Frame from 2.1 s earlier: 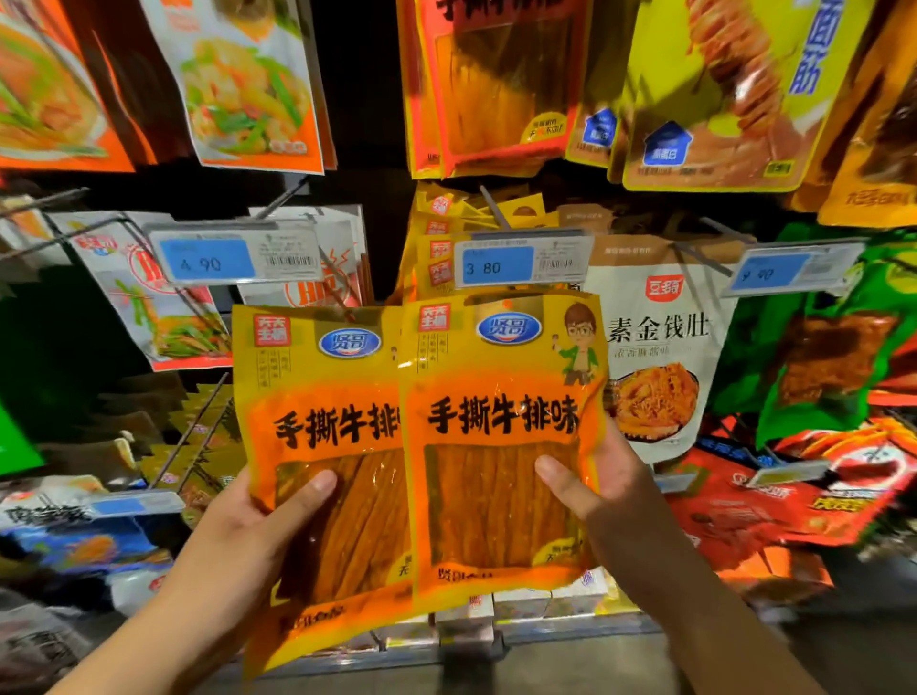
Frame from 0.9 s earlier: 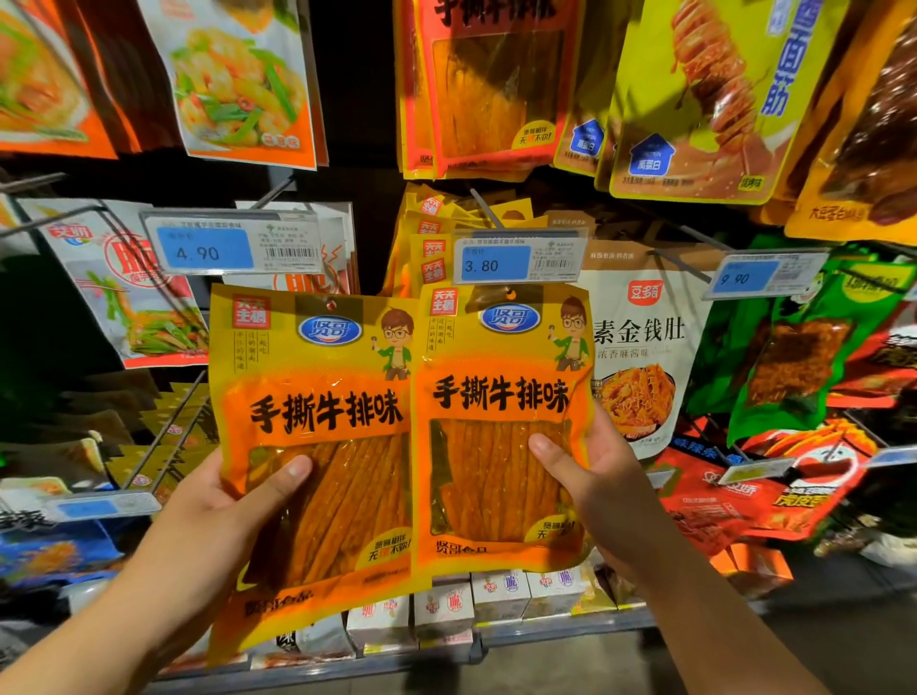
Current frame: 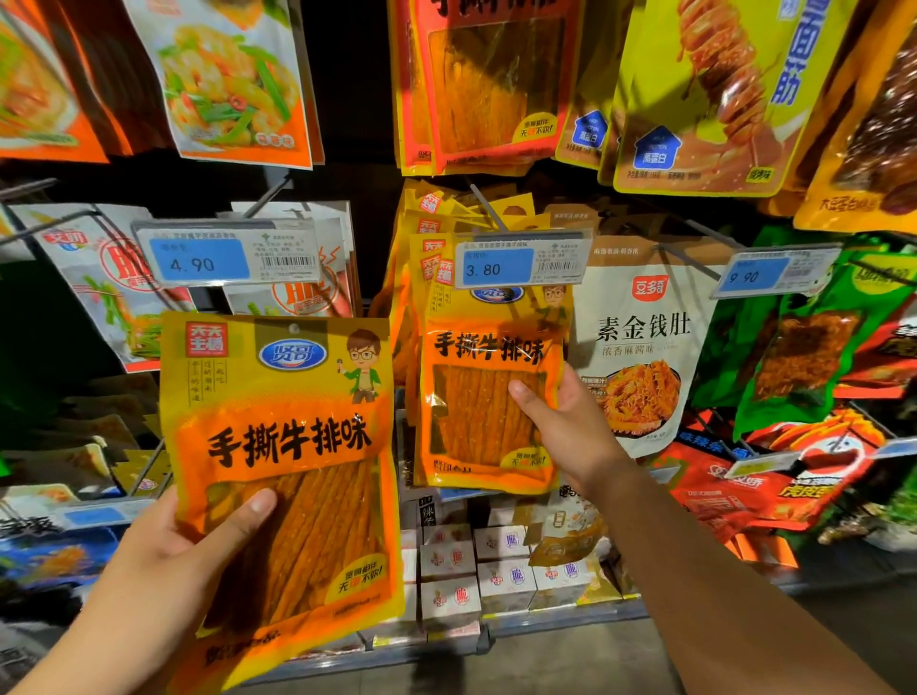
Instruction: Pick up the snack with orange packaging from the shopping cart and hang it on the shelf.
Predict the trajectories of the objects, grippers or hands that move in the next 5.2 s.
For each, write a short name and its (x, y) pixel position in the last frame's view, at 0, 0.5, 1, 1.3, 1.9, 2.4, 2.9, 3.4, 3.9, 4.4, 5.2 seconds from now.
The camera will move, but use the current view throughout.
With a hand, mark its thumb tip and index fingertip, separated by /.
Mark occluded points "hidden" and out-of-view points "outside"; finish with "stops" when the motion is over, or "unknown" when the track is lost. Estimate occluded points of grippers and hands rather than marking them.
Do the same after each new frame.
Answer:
orange-yellow snack packet: (493, 373) (482, 338) (494, 302) hidden hidden hidden hidden hidden hidden hidden hidden
orange-yellow snack packet: (287, 494) (350, 488) (506, 490) (517, 434) (513, 432) (500, 374) (484, 353) (478, 355) (478, 355) hidden hidden
left hand: (253, 483)/(248, 449) (327, 511)/(332, 478) (451, 465)/(456, 442) (443, 345)/(455, 328) (443, 345)/(452, 331) (472, 408)/(457, 370) (458, 378)/(444, 382) (412, 477)/(380, 424) unknown
right hand: (509, 380)/(515, 352) (507, 383)/(543, 362) (529, 451)/(531, 432) (554, 401)/(546, 370) (546, 390)/(544, 372) (525, 376)/(574, 365) (524, 386)/(539, 374) (561, 496)/(559, 457) unknown

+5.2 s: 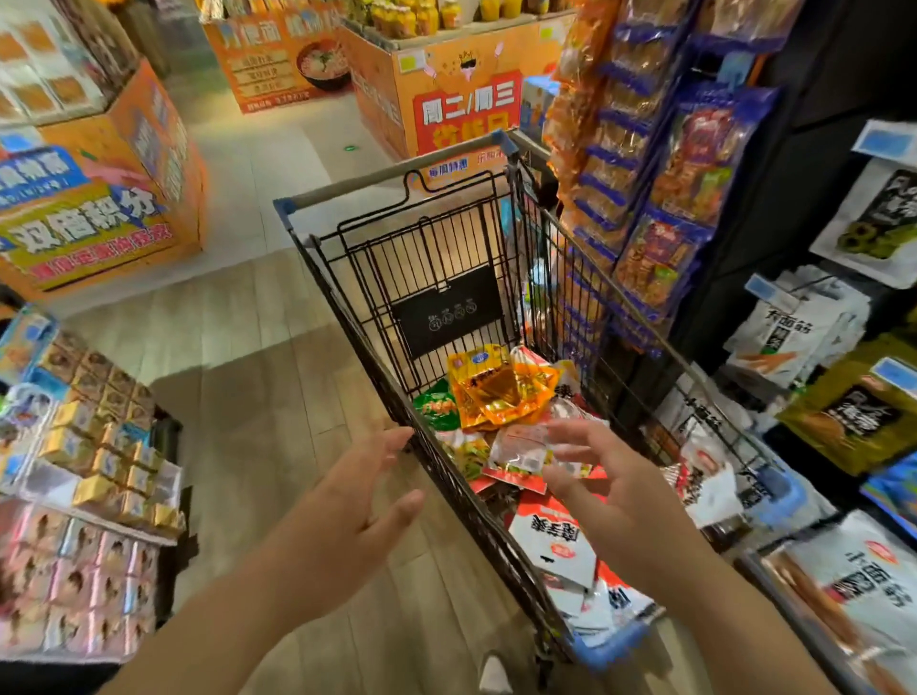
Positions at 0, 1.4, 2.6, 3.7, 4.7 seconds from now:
orange-yellow snack packet: (504, 391) (482, 329) (486, 325) (440, 324) (448, 313)
orange-yellow snack packet: hidden hidden hidden (525, 377) (553, 327)
left hand: (424, 494)/(414, 423) (442, 340)/(450, 331) (471, 311)/(464, 325) (441, 328)/(439, 326) (450, 308)/(456, 311)
right hand: (543, 465)/(539, 427) (482, 357)/(496, 343) (488, 330)/(507, 344) (511, 391)/(516, 395) (581, 353)/(581, 316)

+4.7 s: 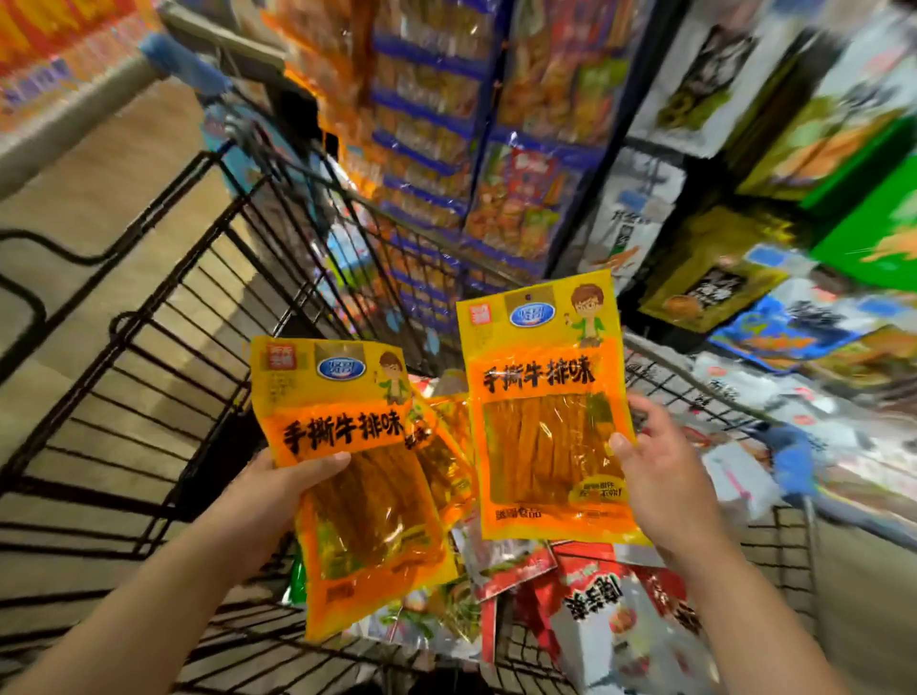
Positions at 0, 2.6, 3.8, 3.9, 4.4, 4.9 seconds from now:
orange-yellow snack packet: (358, 477) outside outside outside outside outside
orange-yellow snack packet: (552, 413) hidden outside outside outside outside
left hand: (349, 458)/(346, 442) outside outside outside outside outside
right hand: (613, 434)/(612, 395) outside outside outside outside outside

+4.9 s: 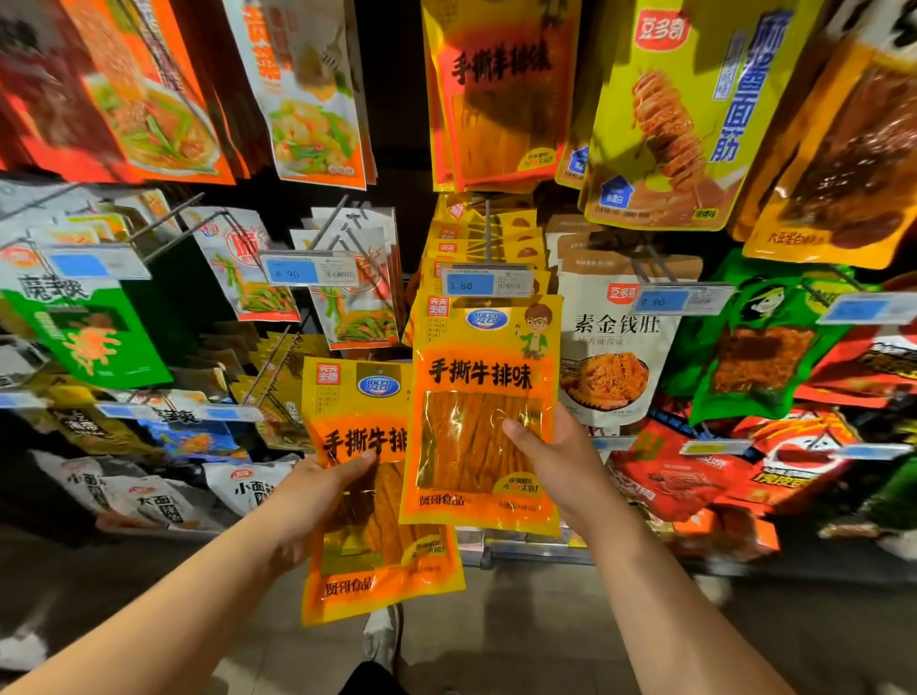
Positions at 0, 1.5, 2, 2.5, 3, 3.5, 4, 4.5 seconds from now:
orange-yellow snack packet: (370, 487) (367, 465) (459, 452) (483, 420) (475, 406) (478, 404) (476, 400) (482, 362)
orange-yellow snack packet: (483, 413) (480, 332) (472, 253) (472, 253) hidden hidden hidden hidden
left hand: (374, 448)/(379, 453) (364, 434)/(373, 434) (445, 424)/(459, 427) (443, 379)/(456, 380) (437, 372)/(451, 373) (447, 373)/(456, 373) (446, 378)/(452, 373) (464, 373)/(446, 334)
right hand: (504, 413)/(521, 382) (503, 365)/(527, 369) (483, 427)/(496, 401) (511, 397)/(529, 377) (502, 386)/(518, 364) (502, 382)/(519, 363) (502, 383)/(518, 365) (502, 350)/(527, 343)

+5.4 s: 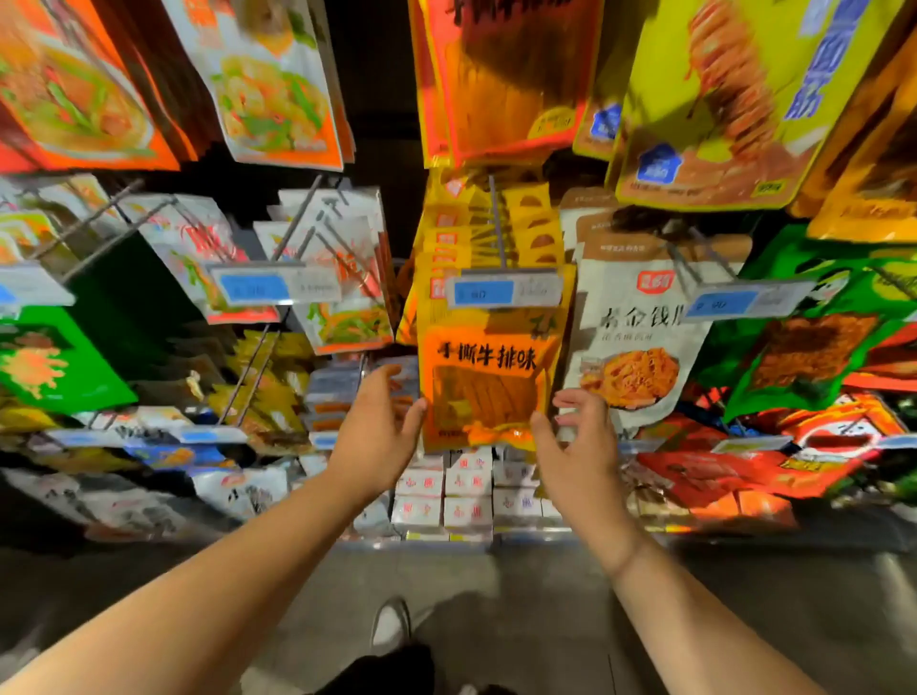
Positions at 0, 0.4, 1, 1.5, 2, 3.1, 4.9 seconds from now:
left hand: (424, 396)/(401, 368) (260, 517)/(269, 489) unknown
right hand: (532, 412)/(554, 399) (387, 520)/(385, 479) unknown

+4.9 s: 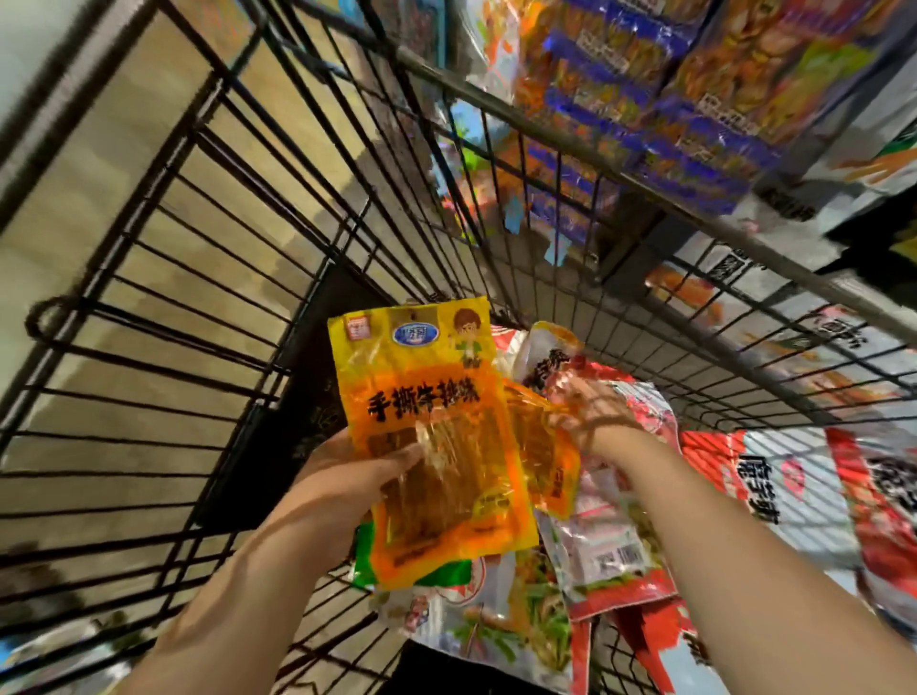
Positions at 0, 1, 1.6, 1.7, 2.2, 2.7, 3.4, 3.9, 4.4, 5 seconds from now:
orange-yellow snack packet: (433, 437) (459, 432) (547, 392) (586, 385) (813, 362) hidden hidden hidden hidden outside
orange-yellow snack packet: (542, 444) (667, 504) (735, 446) (802, 462) outside hidden hidden hidden hidden hidden
left hand: (420, 450)/(421, 433) (475, 449)/(463, 424) (672, 403)/(671, 403) (759, 407)/(726, 394) unknown
right hand: (554, 420)/(565, 392) (749, 593)/(728, 556) (801, 569)/(810, 509) (861, 575)/(894, 515) unknown

